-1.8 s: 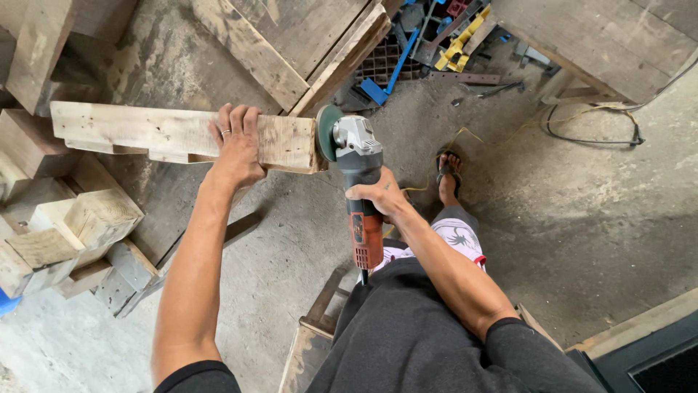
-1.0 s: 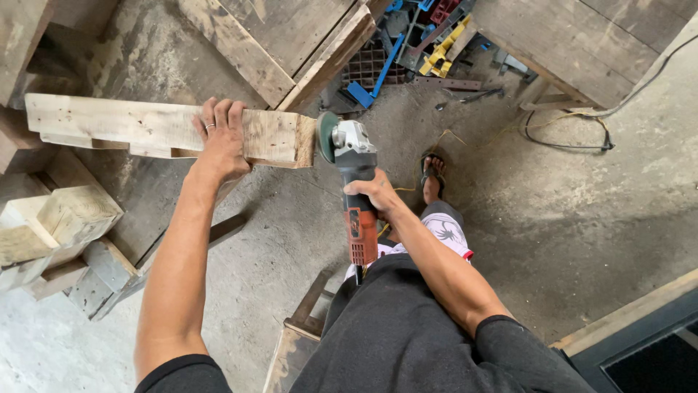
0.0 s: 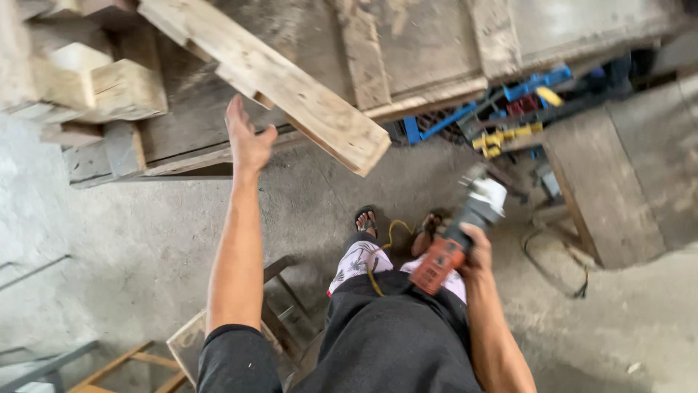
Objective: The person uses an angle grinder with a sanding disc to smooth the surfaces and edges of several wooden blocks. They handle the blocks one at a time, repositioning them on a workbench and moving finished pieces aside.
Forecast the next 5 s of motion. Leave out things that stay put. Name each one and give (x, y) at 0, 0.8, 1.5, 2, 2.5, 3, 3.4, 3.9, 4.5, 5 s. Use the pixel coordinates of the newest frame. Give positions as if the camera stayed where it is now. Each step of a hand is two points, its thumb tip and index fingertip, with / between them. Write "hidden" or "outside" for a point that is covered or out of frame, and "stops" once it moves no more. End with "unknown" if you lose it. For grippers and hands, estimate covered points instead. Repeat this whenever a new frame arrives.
orange and black angle grinder: (464, 229) (542, 278) (548, 267) (480, 235) (414, 202) (411, 203) (411, 201) (422, 198) (415, 201) (406, 213)
wooden plank with three blocks attached: (267, 76) (264, 69) (317, 61) (291, 65) (296, 72) (295, 68) stops
left hand: (277, 121)/(236, 80) outside/(199, 10) (442, 69)/(397, 74) (352, 141)/(369, 68) (340, 105)/(368, 52) (332, 121)/(363, 54) (333, 129)/(363, 55) stops
right hand: (463, 214)/(453, 209) (570, 276)/(564, 259) (571, 257)/(551, 239) (478, 230)/(482, 216) (397, 197)/(407, 183) (393, 200)/(403, 183) (395, 200)/(406, 185) (404, 194)/(412, 181) (399, 200)/(409, 186) (391, 210)/(399, 197)

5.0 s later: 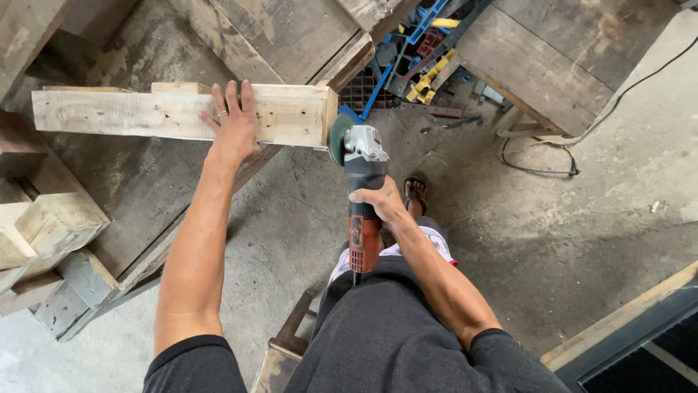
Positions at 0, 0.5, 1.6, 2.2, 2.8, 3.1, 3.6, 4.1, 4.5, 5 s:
orange and black angle grinder: (364, 188) (358, 188) (363, 192) (367, 178) (371, 201) (371, 194) (372, 198) (370, 164) stops
left hand: (261, 151)/(247, 70) (262, 151)/(247, 67) (253, 150)/(246, 72) (252, 157)/(245, 78) (250, 161)/(244, 84) (247, 144)/(243, 77) (251, 158)/(241, 83) (251, 157)/(241, 81) (252, 134)/(245, 73) (249, 154)/(243, 80)
right hand: (348, 193)/(351, 177) (345, 192)/(348, 175) (347, 194)/(349, 186) (352, 183)/(350, 179) (357, 200)/(353, 190) (360, 205)/(353, 189) (359, 203)/(351, 189) (358, 172)/(352, 164) (358, 172)/(353, 164) (360, 169)/(356, 160)

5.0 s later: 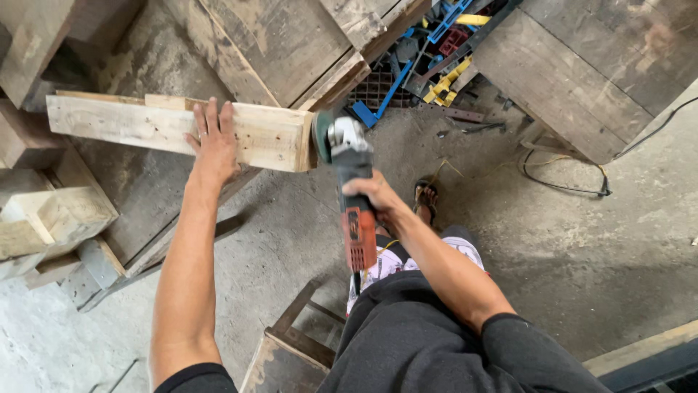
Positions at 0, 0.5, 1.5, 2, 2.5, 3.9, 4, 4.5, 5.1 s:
orange and black angle grinder: (354, 182) (356, 211) (376, 186) (364, 206) (353, 252) (389, 231) (434, 222) (515, 192) (536, 177)
wooden plank with three blocks attached: (183, 129) (184, 129) (179, 134) (178, 136) (176, 133) (168, 130) (172, 125) (185, 126) (194, 113)
left hand: (241, 163)/(235, 92) (245, 168)/(233, 89) (242, 169)/(236, 102) (241, 161)/(237, 102) (241, 158)/(234, 94) (234, 139)/(229, 86) (204, 138)/(196, 91) (163, 137)/(148, 98) (154, 115)/(156, 81)
right hand: (341, 192)/(342, 180) (338, 207)/(333, 193) (359, 179)/(354, 177) (355, 195)/(333, 193) (347, 242)/(322, 239) (385, 215)/(378, 209) (439, 204)/(425, 197) (533, 174)/(514, 161) (547, 138)/(531, 130)

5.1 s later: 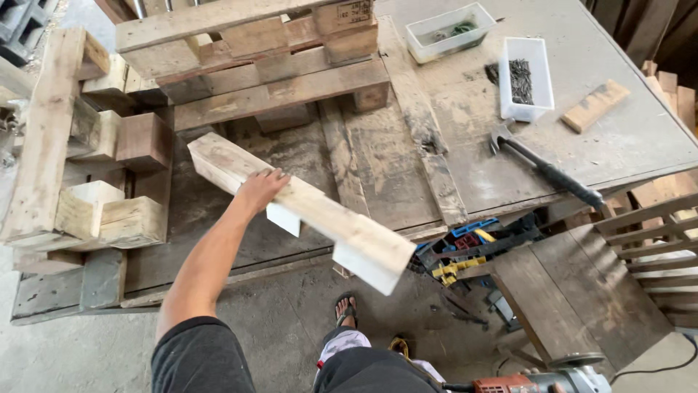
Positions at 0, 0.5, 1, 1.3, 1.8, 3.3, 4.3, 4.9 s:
orange and black angle grinder: (542, 383) outside (535, 358) (536, 348) (502, 304) (464, 271) (431, 276) (423, 276)
wooden plank with three blocks attached: (299, 205) (313, 210) (318, 231) (305, 241) (283, 232) stops
left hand: (271, 192)/(291, 174) (316, 233)/(308, 190) (321, 265)/(326, 204) (310, 279)/(312, 216) (400, 327)/(404, 297) (498, 347)/(509, 316) (484, 348)/(487, 322) (469, 351)/(478, 335)
right hand: (556, 354)/(540, 342) (538, 392)/(525, 375) (543, 355)/(531, 342) (537, 343)/(533, 332) (486, 305)/(501, 288) (441, 275)/(483, 248) (409, 277)/(439, 248) (401, 274)/(435, 248)

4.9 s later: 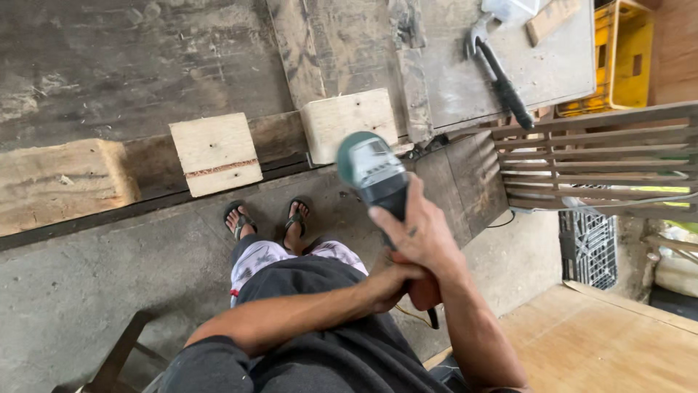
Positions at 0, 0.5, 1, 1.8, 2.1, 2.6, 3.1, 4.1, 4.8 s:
orange and black angle grinder: (390, 202) (415, 191) (418, 181) (437, 211) (430, 167) (433, 168) (433, 161) (421, 146) (434, 133)
left hand: (427, 271)/(431, 253) (449, 254)/(447, 233) (446, 245)/(447, 220) (466, 272)/(461, 249) (466, 217)/(462, 204) (475, 219)/(466, 208) (476, 209)/(463, 199) (459, 194)/(454, 175) (482, 174)/(476, 159)
right hand: (378, 207)/(408, 174) (402, 190)/(434, 163) (399, 176)/(431, 152) (433, 202)/(455, 186) (422, 149)/(447, 143) (435, 153)/(447, 142) (436, 144)/(438, 134) (405, 133)/(435, 118) (416, 113)/(442, 106)

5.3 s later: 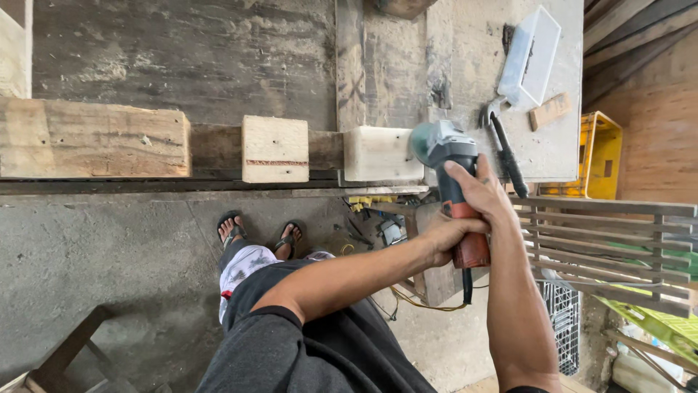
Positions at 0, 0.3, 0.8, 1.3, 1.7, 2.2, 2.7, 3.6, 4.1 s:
orange and black angle grinder: (455, 183) (413, 191) (412, 176) (440, 184) (440, 181) (420, 188) (428, 191) (403, 218) (318, 229)
left hand: (486, 227)/(482, 214) (444, 246)/(443, 227) (439, 230)/(437, 211) (461, 233)/(461, 219) (464, 227)/(460, 209) (443, 239)/(445, 223) (449, 241)/(449, 220) (414, 284)/(421, 259) (345, 299)/(352, 268)
right hand: (445, 163)/(465, 158) (405, 188)/(429, 166) (404, 170)/(427, 158) (428, 173)/(455, 164) (429, 170)/(452, 161) (413, 185)/(433, 168) (420, 185)/(446, 167) (391, 210)/(429, 190) (300, 229)/(341, 194)

